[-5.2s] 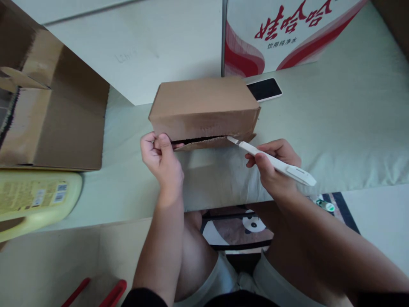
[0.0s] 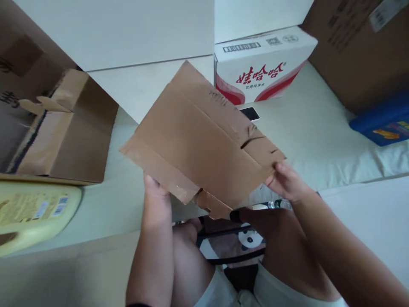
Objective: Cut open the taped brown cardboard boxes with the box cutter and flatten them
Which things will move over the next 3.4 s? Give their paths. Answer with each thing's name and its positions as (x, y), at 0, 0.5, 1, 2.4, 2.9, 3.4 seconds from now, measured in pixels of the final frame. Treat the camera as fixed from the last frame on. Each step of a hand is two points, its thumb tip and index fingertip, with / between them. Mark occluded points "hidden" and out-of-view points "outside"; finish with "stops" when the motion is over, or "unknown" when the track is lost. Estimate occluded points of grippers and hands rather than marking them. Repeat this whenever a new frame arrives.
brown cardboard box: (201, 141) (320, 116) (251, 83) hidden hidden hidden
brown cardboard box: (61, 145) (61, 145) (61, 145) (195, 180) (200, 164) (195, 169)
right hand: (278, 158)/(261, 151) (375, 156)/(392, 160) unknown

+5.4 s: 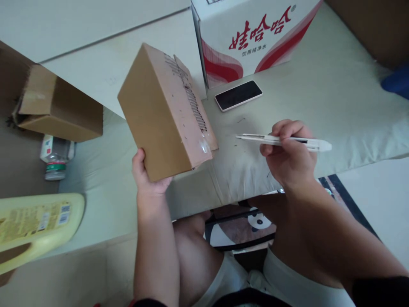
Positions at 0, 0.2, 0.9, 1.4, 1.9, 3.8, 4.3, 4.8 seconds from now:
white box cutter: (286, 142) (270, 148) (248, 157) (252, 156) (251, 134) hidden (241, 132) (241, 132)
brown cardboard box: hidden (173, 115) (165, 113) (157, 115) (170, 118) (206, 159) (174, 146) (191, 165)
right hand: (276, 139)/(276, 143) (277, 150)/(272, 146) (245, 158)/(239, 156) (243, 156)/(238, 156) (233, 155)/(235, 144) (267, 134)/(251, 138) (284, 136)/(257, 152) (241, 158)/(249, 163)

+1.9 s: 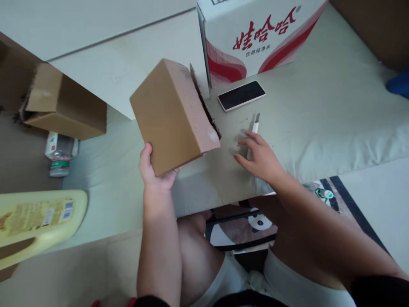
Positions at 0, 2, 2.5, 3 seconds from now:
white box cutter: (254, 134) hidden (245, 132) (245, 132)
brown cardboard box: (174, 117) (208, 158) (177, 144) (193, 164)
right hand: (236, 155)/(238, 144) (270, 134)/(254, 138) (288, 136)/(260, 151) (244, 158)/(252, 162)

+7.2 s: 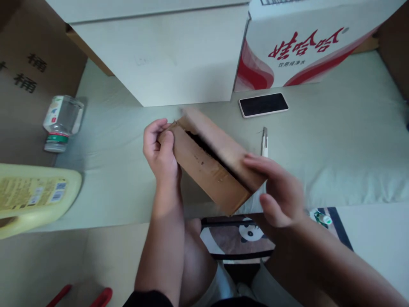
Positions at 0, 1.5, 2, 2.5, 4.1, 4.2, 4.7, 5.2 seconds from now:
white box cutter: (265, 143) (265, 143) (264, 146) (268, 134) (258, 136) (259, 136) (259, 135) (255, 139)
brown cardboard box: (214, 162) (200, 149) (196, 142) (201, 146) (201, 149) (201, 149) hidden hidden
left hand: (168, 128)/(166, 124) (153, 140)/(175, 144) (153, 135)/(169, 135) (174, 141)/(182, 140) (173, 145)/(183, 144) (174, 145)/(183, 144) unknown
right hand: (248, 194)/(240, 165) (253, 196)/(236, 184) (258, 158)/(262, 142) (263, 147)/(261, 142) (267, 144)/(249, 140) (267, 145)/(248, 140) (266, 144)/(248, 141) (259, 148)/(243, 148)

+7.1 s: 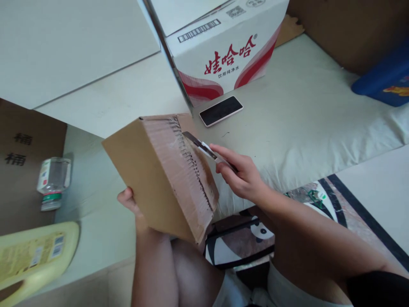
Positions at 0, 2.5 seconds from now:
white box cutter: (208, 151) (213, 144)
left hand: (120, 193)/(149, 171) (113, 196)/(140, 173)

